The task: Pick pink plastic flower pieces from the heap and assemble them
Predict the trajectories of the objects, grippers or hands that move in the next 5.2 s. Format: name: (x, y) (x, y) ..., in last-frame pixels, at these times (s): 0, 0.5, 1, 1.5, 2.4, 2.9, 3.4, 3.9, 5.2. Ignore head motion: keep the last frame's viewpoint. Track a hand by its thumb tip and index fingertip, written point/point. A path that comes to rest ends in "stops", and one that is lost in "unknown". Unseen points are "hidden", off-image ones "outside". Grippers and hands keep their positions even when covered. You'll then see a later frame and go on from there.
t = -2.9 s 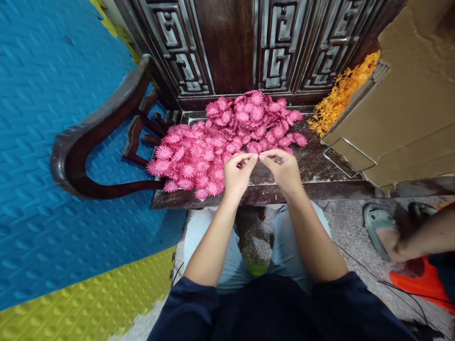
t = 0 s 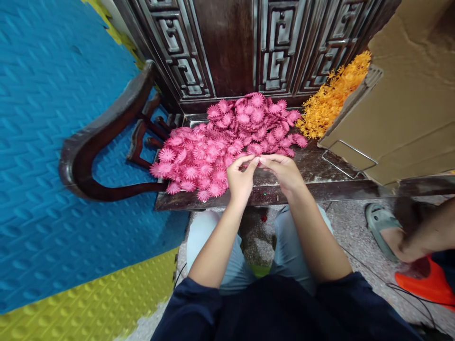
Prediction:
left hand: (258, 158)/(257, 157) (256, 158)/(258, 160) (254, 158)/(256, 161) (255, 153)/(255, 160) (255, 156)/(257, 160) (250, 154)/(250, 161) (231, 149)/(233, 156) (249, 156)/(251, 162) (256, 158)/(256, 155)

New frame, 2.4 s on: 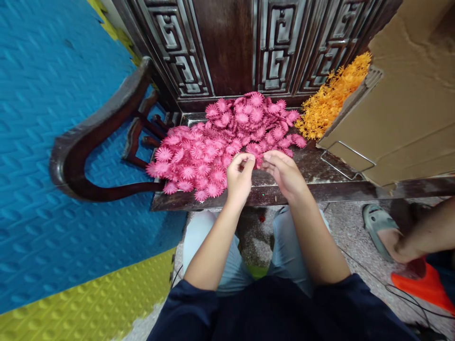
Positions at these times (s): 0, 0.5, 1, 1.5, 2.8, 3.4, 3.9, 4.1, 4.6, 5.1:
left hand: (253, 157)/(255, 161) (248, 154)/(248, 162) (229, 149)/(230, 156) (247, 157)/(249, 163) (254, 159)/(255, 155) (256, 160)/(257, 161) (252, 161)/(252, 165) (246, 158)/(246, 163) (206, 146)/(208, 153) (257, 161)/(257, 159)
right hand: (264, 157)/(264, 157) (264, 155)/(264, 155) (255, 159)/(253, 155) (260, 157)/(258, 162) (258, 158)/(257, 158) (259, 160)/(259, 159) (258, 163)/(257, 160) (262, 159)/(262, 157) (265, 156)/(265, 155) (260, 158)/(258, 158)

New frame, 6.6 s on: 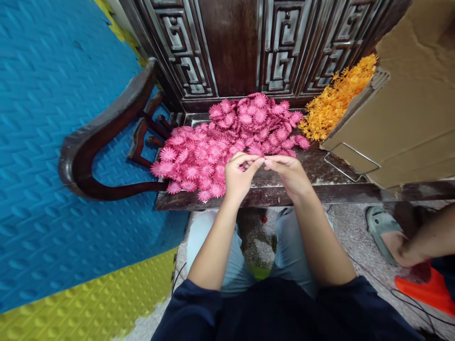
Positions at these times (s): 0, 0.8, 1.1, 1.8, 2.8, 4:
pink plastic flower piece: hidden hidden hidden (259, 155) (250, 157) hidden
left hand: (265, 160)/(262, 160) (260, 157)/(261, 161) (255, 157)/(257, 161) (259, 154)/(261, 160) (243, 151)/(244, 161) (262, 160)/(263, 159)
right hand: (264, 163)/(264, 158) (265, 161)/(264, 159) (265, 160)/(263, 159) (268, 157)/(267, 157) (276, 155)/(275, 157) (267, 161)/(269, 161)

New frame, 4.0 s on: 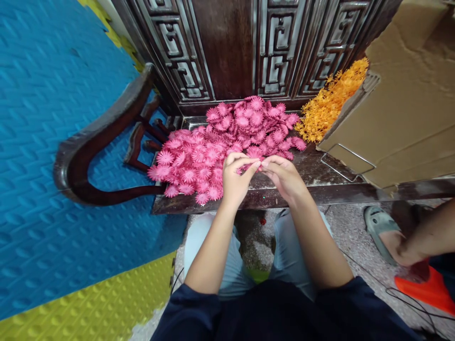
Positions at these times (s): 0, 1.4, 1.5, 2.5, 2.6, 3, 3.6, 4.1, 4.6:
pink plastic flower piece: hidden hidden (255, 165) (211, 161) (206, 161) hidden hidden hidden hidden
left hand: (258, 162)/(259, 162) (250, 160)/(252, 165) (249, 161)/(252, 166) (205, 160)/(209, 161) (199, 160)/(202, 162) (222, 160)/(207, 149) (259, 162)/(258, 158) (259, 162)/(260, 161) (257, 162)/(258, 163)
right hand: (263, 164)/(264, 164) (261, 162)/(262, 164) (261, 162)/(264, 164) (271, 156)/(273, 153) (272, 155)/(274, 152) (267, 158)/(268, 155) (264, 162)/(262, 160) (262, 162)/(261, 161) (259, 164)/(260, 161)

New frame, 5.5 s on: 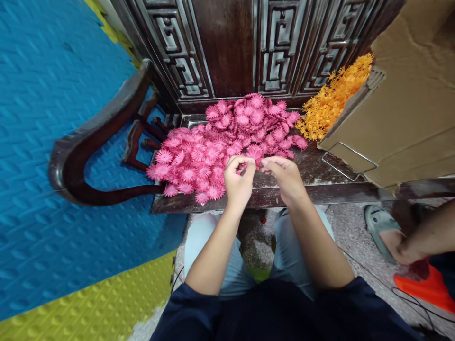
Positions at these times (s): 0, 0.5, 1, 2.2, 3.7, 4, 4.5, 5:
stack of pink plastic flower pieces: (257, 158) (263, 157) (257, 161) (259, 164) (287, 154) (268, 179) (270, 179) (274, 179)
pink plastic flower piece: (255, 157) (211, 157) hidden hidden hidden hidden hidden hidden
pink plastic flower piece: hidden hidden hidden hidden hidden hidden (258, 159) (248, 157)
left hand: (251, 161)/(253, 164) (201, 154)/(204, 158) (255, 158)/(256, 160) (258, 159)/(260, 161) (226, 150)/(227, 158) (248, 157)/(248, 160) (256, 161)/(259, 165) (241, 154)/(242, 158)
right hand: (262, 160)/(262, 163) (274, 154)/(274, 156) (259, 161)/(260, 161) (261, 161)/(262, 161) (297, 149)/(298, 154) (264, 165)/(267, 167) (258, 160)/(258, 159) (265, 158)/(264, 164)

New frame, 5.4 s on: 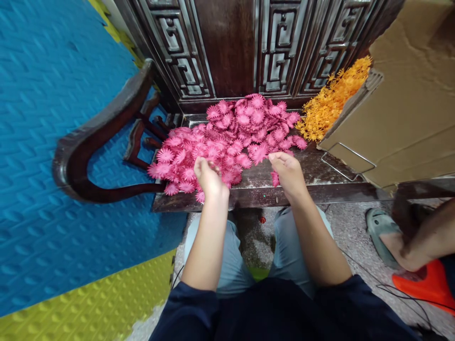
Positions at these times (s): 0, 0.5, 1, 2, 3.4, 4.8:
stack of pink plastic flower pieces: (274, 177) (273, 178) (273, 177) (267, 166) (263, 163) (259, 162)
pink plastic flower piece: (259, 153) (259, 156) (248, 159) hidden hidden hidden
left hand: (203, 157)/(203, 157) (255, 158)/(255, 159) (239, 154)/(237, 161) (263, 160)/(256, 165) (260, 160)/(261, 159) (257, 159)/(260, 161)
right hand: (269, 154)/(268, 160) (266, 157)/(266, 162) (268, 155)/(267, 160) (273, 152)/(270, 153) (264, 164)/(264, 160) (259, 163)/(260, 160)

